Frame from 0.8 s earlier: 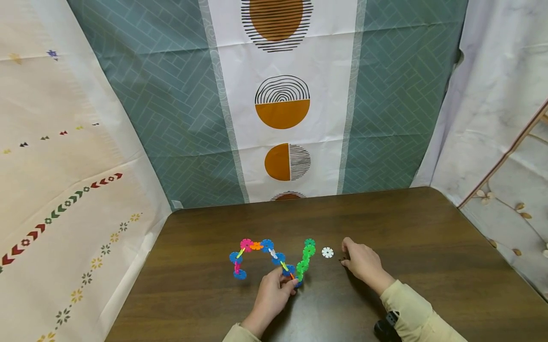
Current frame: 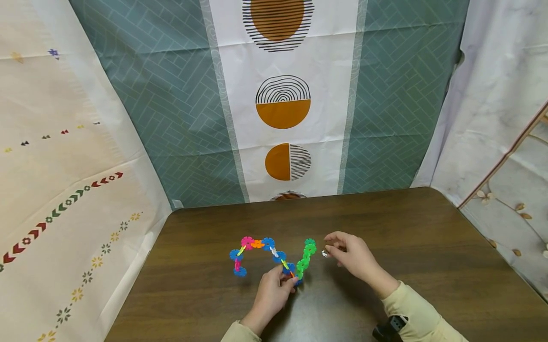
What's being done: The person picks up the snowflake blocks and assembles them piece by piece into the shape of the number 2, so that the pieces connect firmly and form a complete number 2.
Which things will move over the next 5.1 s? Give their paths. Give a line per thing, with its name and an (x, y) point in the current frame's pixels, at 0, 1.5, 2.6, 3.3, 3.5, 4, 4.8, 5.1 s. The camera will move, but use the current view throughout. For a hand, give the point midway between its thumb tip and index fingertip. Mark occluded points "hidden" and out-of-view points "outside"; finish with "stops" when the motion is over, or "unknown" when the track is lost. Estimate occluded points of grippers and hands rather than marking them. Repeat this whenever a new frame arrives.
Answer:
brown snowflake block: (330, 243) (321, 246) (319, 250) (317, 246) stops
white snowflake block: (326, 253) (326, 253) (326, 253) (326, 253) (326, 253) (328, 254) (331, 243) (329, 239)

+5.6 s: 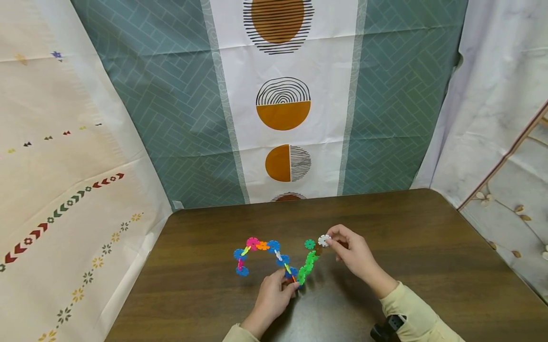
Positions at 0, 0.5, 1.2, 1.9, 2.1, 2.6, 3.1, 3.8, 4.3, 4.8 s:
multicolored snowflake block chain: (283, 259) (284, 259) (285, 260) (287, 259) (286, 259) (283, 258) (276, 257) stops
white snowflake block: (325, 240) (323, 241) (324, 242) (324, 243) (325, 244) (324, 241) (318, 237) stops
dark green snowflake block: (310, 244) (310, 244) (310, 244) (310, 244) (310, 244) (310, 244) (310, 244) (313, 246) (324, 253) (328, 245)
left hand: (296, 283) (295, 284) (297, 283) (297, 283) (296, 283) (294, 281) (289, 279) stops
right hand: (324, 240) (314, 246) (315, 250) (317, 250) (317, 251) (314, 246) (320, 237) (314, 252) (320, 256) (328, 245)

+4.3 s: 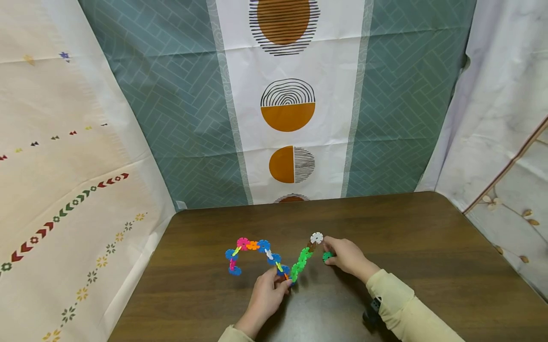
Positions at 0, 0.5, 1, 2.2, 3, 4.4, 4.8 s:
brown snowflake block: (312, 247) (314, 248) (318, 251) (318, 252) stops
dark green snowflake block: (328, 256) (333, 247) (333, 235) (331, 238) stops
right hand: (324, 259) (332, 247) (331, 232) (326, 234) (326, 239) (324, 243) (325, 243)

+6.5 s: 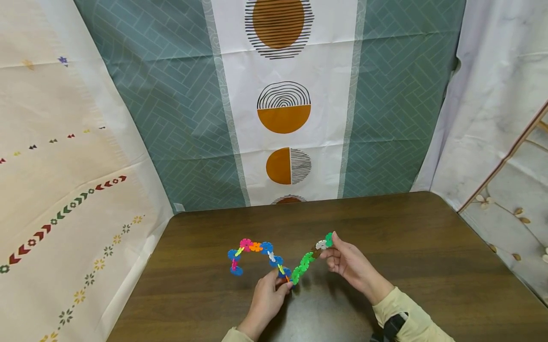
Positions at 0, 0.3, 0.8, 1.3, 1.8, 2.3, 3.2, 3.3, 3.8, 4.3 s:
multicolored snowflake block chain: (277, 260) (278, 260) (275, 260) (274, 260) (275, 259) (275, 256) (289, 256) (292, 258) (303, 265) (307, 266)
brown snowflake block: (317, 253) (317, 254) (314, 254) (314, 253) (314, 253) (316, 255) (324, 276) (326, 281) (332, 291) (333, 291)
white snowflake block: (322, 244) (322, 245) (321, 246) (321, 246) (320, 246) (323, 248) (333, 273) (334, 277) (340, 287) (341, 288)
dark green snowflake block: (330, 238) (329, 239) (328, 240) (328, 242) (327, 242) (331, 245) (344, 270) (345, 274) hidden hidden
right hand: (327, 244) (326, 243) (325, 243) (323, 244) (324, 245) (330, 247) (336, 272) (337, 275) (342, 285) (343, 286)

